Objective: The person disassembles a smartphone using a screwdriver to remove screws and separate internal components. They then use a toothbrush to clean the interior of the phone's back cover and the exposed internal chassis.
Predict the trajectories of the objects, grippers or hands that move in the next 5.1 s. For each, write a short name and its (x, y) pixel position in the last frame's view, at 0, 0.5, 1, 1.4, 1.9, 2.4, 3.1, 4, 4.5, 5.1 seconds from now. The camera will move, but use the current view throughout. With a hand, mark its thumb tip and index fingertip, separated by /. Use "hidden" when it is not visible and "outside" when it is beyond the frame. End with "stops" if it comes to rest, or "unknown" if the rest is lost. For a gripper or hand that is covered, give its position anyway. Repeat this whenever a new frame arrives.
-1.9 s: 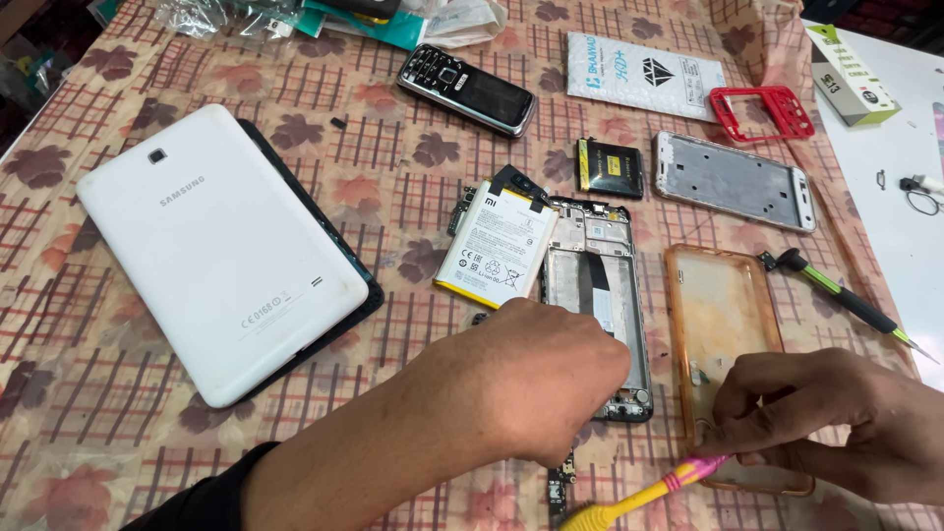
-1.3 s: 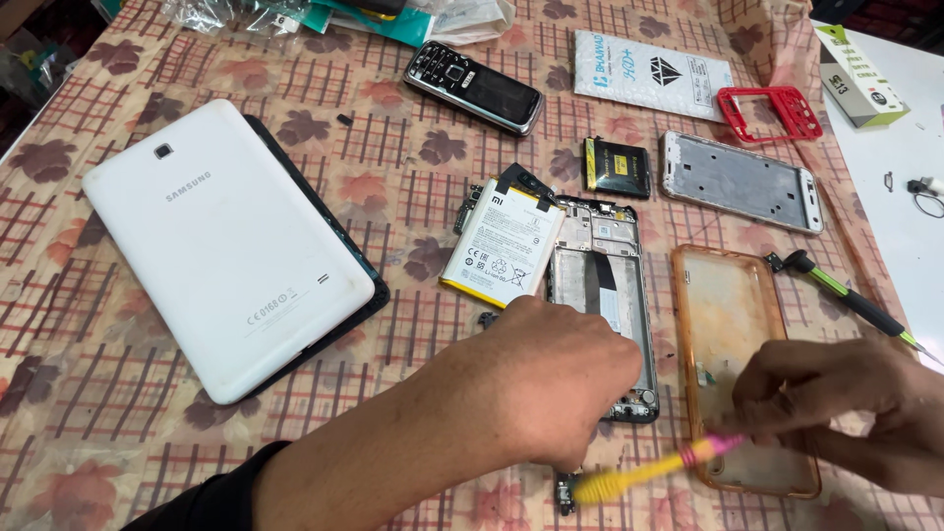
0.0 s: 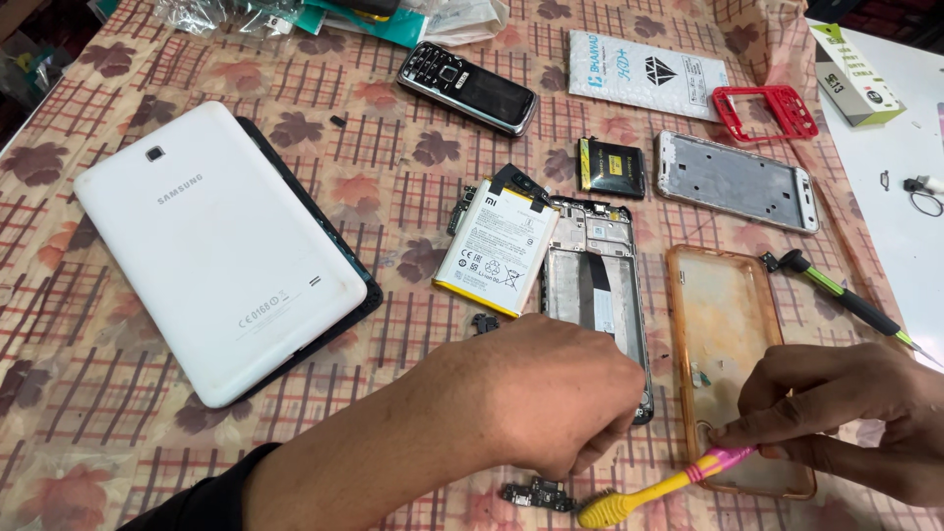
yellow and pink toothbrush: (690, 475) (661, 474) (675, 469) (675, 467) (670, 456) (676, 462) (692, 484) (665, 470) (683, 442) (713, 446)
small charging port circuit board: (537, 496) (528, 495) (525, 492) (532, 496) (540, 499) (543, 500) (555, 500) (551, 499) (559, 499) (549, 495)
left hand: (556, 458)/(567, 458) (545, 465)/(566, 463) (514, 475)/(532, 427) (561, 436)/(560, 408) (559, 433)/(557, 411) (557, 440)/(557, 412) (552, 459)/(556, 421) (550, 439)/(559, 413) (554, 462)/(558, 421) (568, 518)/(615, 401)
right hand: (779, 453)/(731, 439) (763, 453)/(709, 447) (772, 455)/(717, 443) (772, 456)/(719, 440) (755, 448)/(707, 434) (764, 457)/(718, 438) (772, 462)/(727, 447) (764, 454)/(710, 436) (765, 442)/(717, 418) (797, 437)/(756, 410)

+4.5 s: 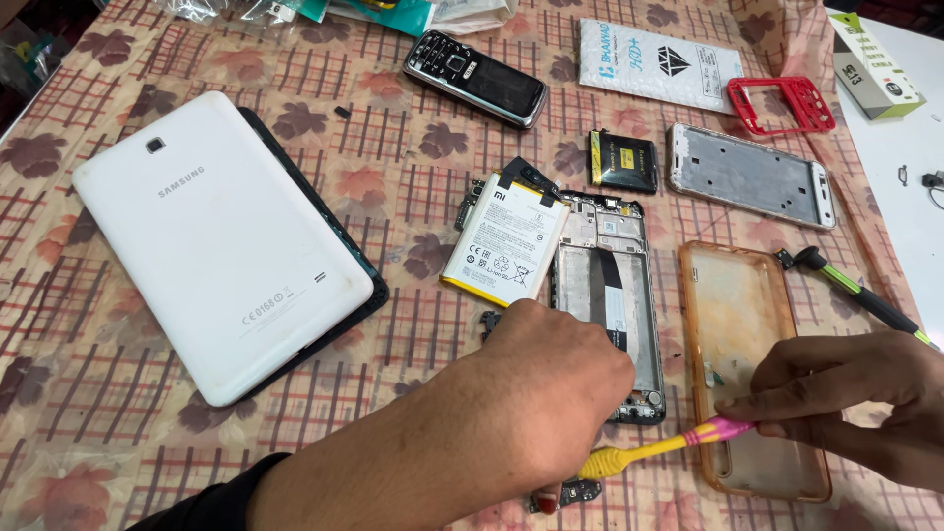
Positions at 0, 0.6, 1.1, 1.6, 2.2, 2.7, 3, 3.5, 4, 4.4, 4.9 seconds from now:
yellow and pink toothbrush: (689, 438) (720, 443) (703, 479) (682, 490) (678, 495) (709, 492) (675, 488) (672, 484) (716, 316) (694, 277) (686, 333)
small charging port circuit board: (565, 496) (555, 492) (564, 494) (585, 507) (573, 511) (563, 514) (557, 516) (556, 491) (469, 407) (398, 339) hidden
black loudspeaker module: (490, 323) (490, 323) (490, 323) (490, 323) (490, 323) (490, 323) (490, 323) (490, 323) (490, 323) (490, 323) (512, 389)
left hand: (561, 459)/(564, 417) (574, 516)/(623, 398) (593, 459)/(630, 392) (572, 470)/(593, 459) (578, 510)/(612, 511) (616, 512)/(607, 481) (572, 467)/(568, 434) (549, 430)/(544, 415) (501, 351)/(504, 321) (431, 250)/(427, 230) (498, 351)/(493, 342)
right hand: (773, 440)/(724, 414) (806, 434)/(763, 407) (798, 449)/(763, 435) (773, 464)/(738, 452) (765, 474)/(730, 463) (800, 473)/(754, 460) (775, 463)/(742, 446) (771, 458)/(734, 447) (803, 348)/(774, 321) (770, 310)/(750, 290) (771, 358)/(744, 331)

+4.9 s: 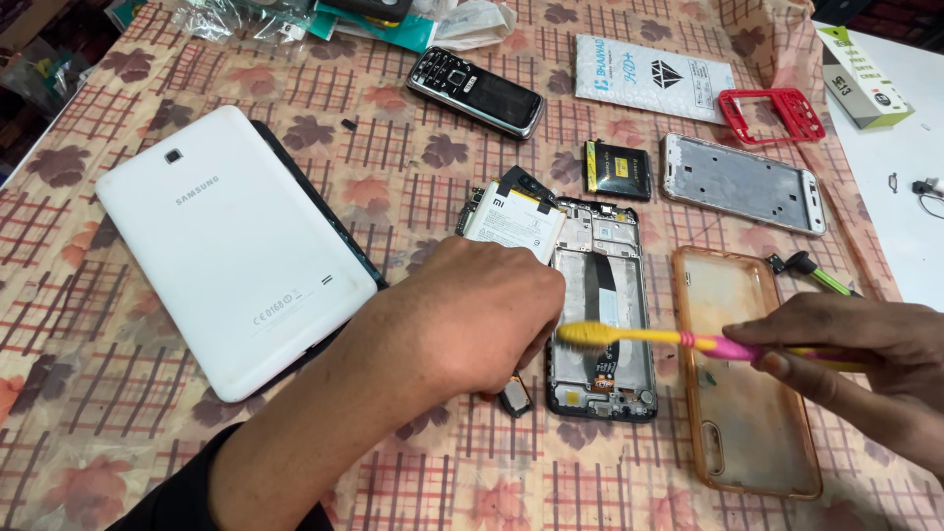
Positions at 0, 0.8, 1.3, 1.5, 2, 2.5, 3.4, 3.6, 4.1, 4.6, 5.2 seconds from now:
yellow and pink toothbrush: (686, 339) (632, 392) (637, 438) (631, 423) (633, 431) (622, 376) (717, 230) (723, 217) (698, 227) (694, 218) (700, 220)
black loudspeaker module: (512, 391) (514, 399) (517, 401) (516, 399) (520, 400) (519, 394) (499, 355) stops
white Mi battery with yellow edges: (513, 227) (513, 227) (513, 227) (513, 227) (513, 227) (513, 227) (513, 227) (528, 253) (444, 227) (374, 205) (374, 205)
phone motherboard with metal shields: (470, 211) (470, 211) (470, 211) (470, 211) (470, 211) (470, 211) (470, 211) (470, 211) (470, 211) (519, 225) (526, 205)
left hand: (499, 356)/(494, 347) (496, 352)/(507, 352) (502, 350)/(509, 353) (504, 347)/(508, 350) (507, 334)/(507, 319) (505, 319)/(505, 292) (466, 219)/(463, 218) (552, 252)/(509, 147) (471, 247)/(483, 116) (509, 265)/(501, 203) (547, 228)/(527, 171)
right hand: (769, 364)/(743, 338) (731, 414)/(692, 389) (739, 431)/(687, 411) (743, 424)/(692, 398) (739, 425)/(694, 408) (731, 402)/(688, 372) (788, 298)/(767, 260) (789, 293)/(772, 249) (768, 293)/(746, 256) (763, 297)/(742, 245) (772, 303)/(754, 249)

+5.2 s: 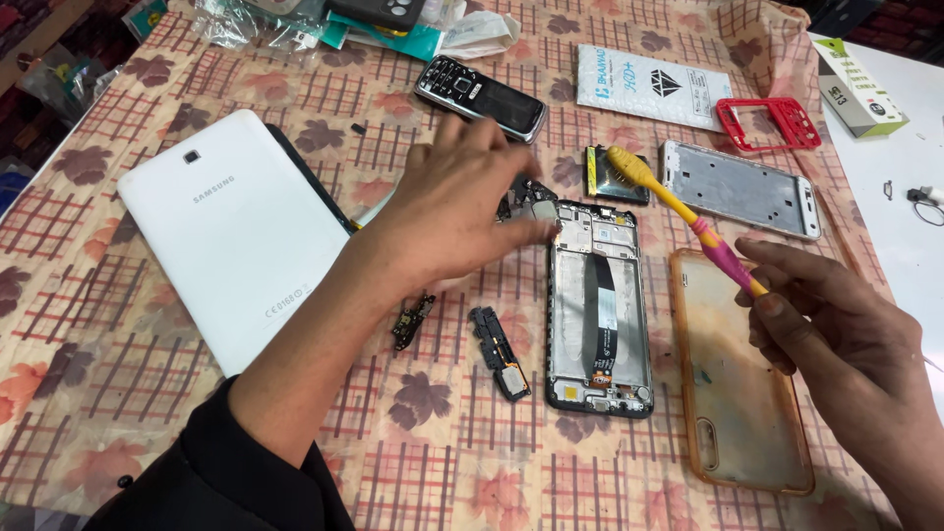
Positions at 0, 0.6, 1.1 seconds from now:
phone motherboard with metal shields: (528, 208) (522, 158) (563, 153)
left hand: (548, 232)/(530, 177) (498, 179)/(503, 136) (531, 146)/(545, 127)

